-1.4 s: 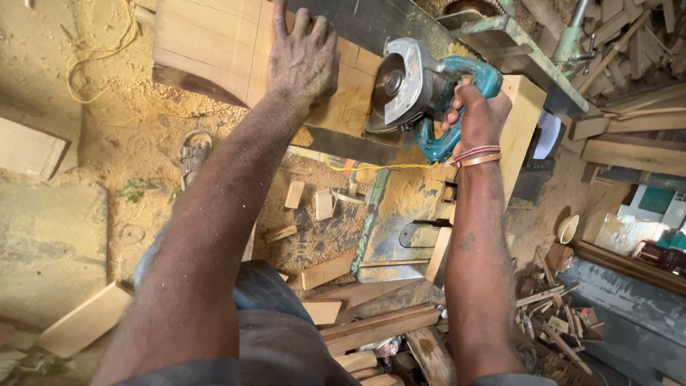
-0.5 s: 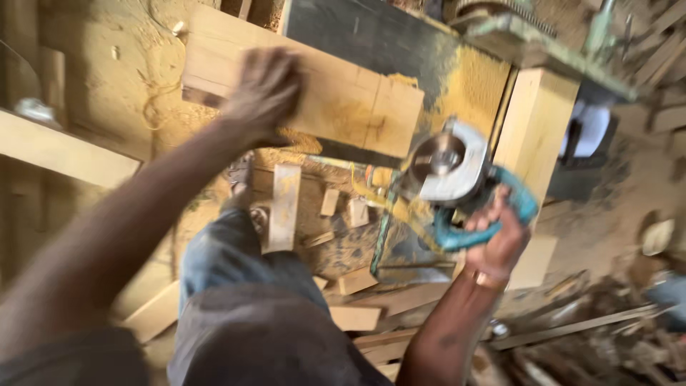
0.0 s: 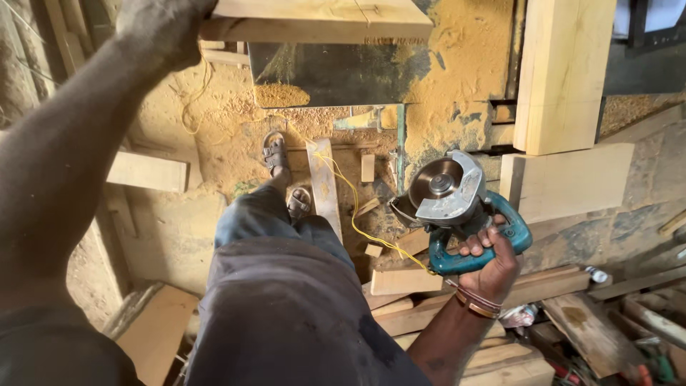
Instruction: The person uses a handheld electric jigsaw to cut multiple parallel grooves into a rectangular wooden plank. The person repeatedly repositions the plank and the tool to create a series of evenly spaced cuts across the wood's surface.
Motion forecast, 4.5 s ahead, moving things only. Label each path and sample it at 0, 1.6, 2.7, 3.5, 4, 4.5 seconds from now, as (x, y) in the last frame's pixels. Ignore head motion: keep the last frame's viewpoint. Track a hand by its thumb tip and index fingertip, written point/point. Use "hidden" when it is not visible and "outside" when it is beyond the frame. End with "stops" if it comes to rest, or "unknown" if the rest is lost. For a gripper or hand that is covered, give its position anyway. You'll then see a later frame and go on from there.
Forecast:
teal handheld circular saw: (461, 209) (376, 133) (359, 120) (356, 68) outside (369, 127)
wooden plank with a dark-edged corner: (295, 16) hidden hidden (254, 39) (251, 39) (257, 32)
right hand: (494, 234)/(497, 220) (397, 136)/(401, 126) (379, 110)/(385, 107) (378, 46)/(380, 46) outside (389, 112)/(396, 104)

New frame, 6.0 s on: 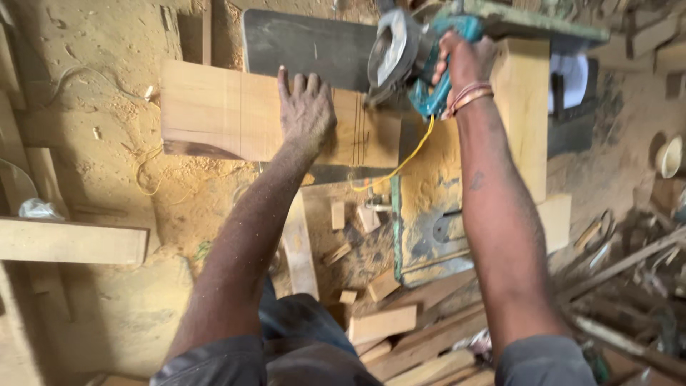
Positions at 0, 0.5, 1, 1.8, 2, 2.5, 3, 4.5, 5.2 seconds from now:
teal handheld circular saw: (420, 59) (418, 187) (418, 171) (430, 74) (440, 154) (425, 187) (420, 114) (431, 130) (438, 124)
right hand: (447, 34)/(446, 40) (436, 182)/(438, 176) (438, 157)/(439, 155) (458, 55)/(460, 56) (461, 141)/(463, 136) (441, 178)/(447, 178) (440, 97)/(442, 101) (450, 115)/(451, 117) (459, 113)/(460, 109)

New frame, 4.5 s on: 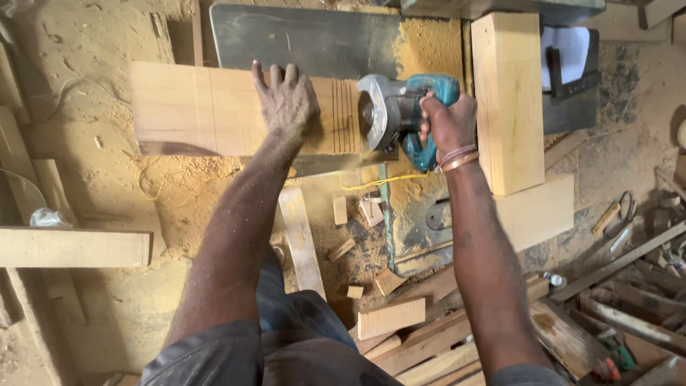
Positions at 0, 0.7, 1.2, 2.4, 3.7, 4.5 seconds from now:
teal handheld circular saw: (405, 116) (411, 109) (413, 164) (418, 167) (418, 79) (404, 99)
wooden plank with a dark-edged corner: (262, 113) (256, 109) (256, 116) (256, 112) (254, 111) (246, 109)
right hand: (423, 99)/(424, 100) (431, 96)/(433, 91) (430, 152)/(432, 154) (433, 156)/(437, 150) (436, 65)/(438, 59) (421, 87)/(423, 84)

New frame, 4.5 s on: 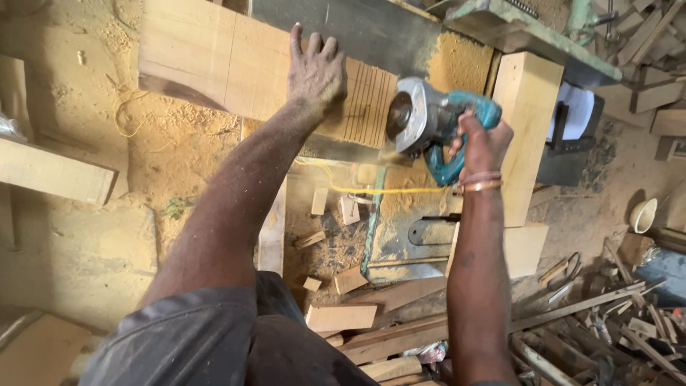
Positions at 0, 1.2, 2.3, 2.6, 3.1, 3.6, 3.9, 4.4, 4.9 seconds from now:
teal handheld circular saw: (442, 122) (430, 177) (456, 38) (441, 115) (416, 155) (427, 108) (440, 54) (422, 156) (406, 161)
left hand: (332, 70)/(333, 57) (328, 75)/(333, 54) (335, 62)/(334, 59) (331, 75)/(332, 50) (339, 58)/(337, 50) (338, 69)/(337, 63) (339, 63)/(337, 57) (324, 62)/(326, 43) (332, 58)/(329, 47)
right hand: (463, 117)/(465, 114) (449, 178)/(453, 176) (487, 25)/(489, 23) (468, 108)/(471, 101) (436, 151)/(441, 149) (453, 95)/(455, 94) (471, 34)/(471, 32) (445, 148)/(448, 140) (428, 155)/(433, 152)

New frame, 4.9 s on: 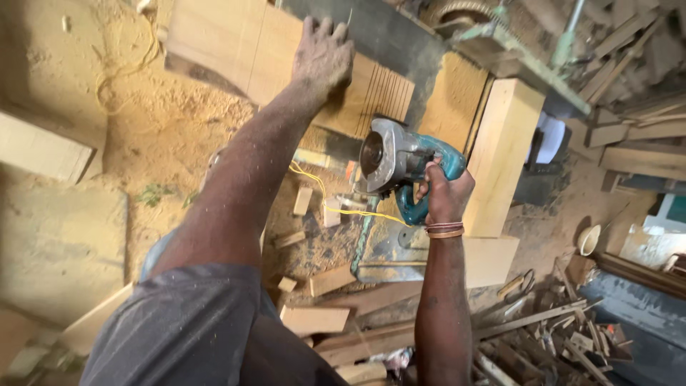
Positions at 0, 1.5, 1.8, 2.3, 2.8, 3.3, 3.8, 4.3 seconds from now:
teal handheld circular saw: (407, 165) (406, 165) (404, 168) (409, 154) (424, 108) (449, 66) (395, 180) (403, 156)
right hand: (429, 161)/(433, 159) (432, 163)/(436, 156) (427, 165)/(431, 159) (432, 147)/(434, 145) (449, 97)/(449, 98) (478, 53)/(475, 57) (415, 175)/(418, 173) (427, 147)/(428, 148)

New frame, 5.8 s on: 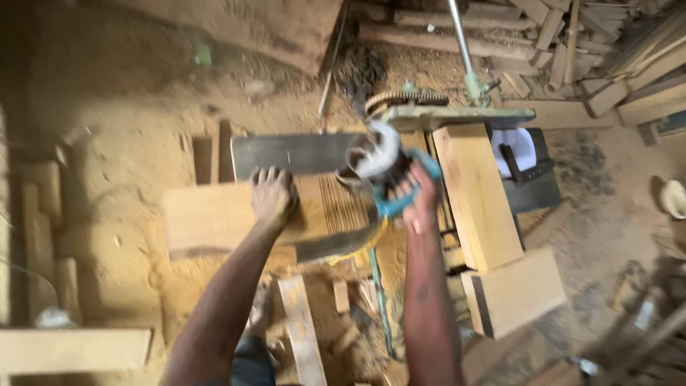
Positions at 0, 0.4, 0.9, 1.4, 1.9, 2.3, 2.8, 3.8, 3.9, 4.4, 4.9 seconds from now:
teal handheld circular saw: (390, 169) (444, 225) (444, 232) (452, 234) stops
wooden plank with a dark-edged corner: (266, 214) (277, 217) (303, 245) (295, 245) (290, 247) (291, 250) (295, 283) (231, 241) (244, 240) (286, 223) (291, 221)
left hand: (289, 186)/(288, 181) (243, 218)/(212, 202) (253, 265)/(237, 249) (245, 259)/(239, 246) (239, 261)/(233, 247) (232, 262)/(235, 253) (303, 300)/(318, 269) (233, 254)/(224, 248) (245, 250)/(240, 247) (298, 256)/(293, 240) (176, 242)/(141, 228)
right hand: (415, 169)/(417, 174) (469, 248)/(467, 245) (461, 256)/(450, 251) (426, 277)/(422, 283) (363, 266)/(387, 238) (373, 278)/(392, 256) (385, 323)/(390, 311) (351, 278)/(364, 257) (348, 272)/(363, 250) (349, 245)/(365, 224) (337, 255)/(356, 226)

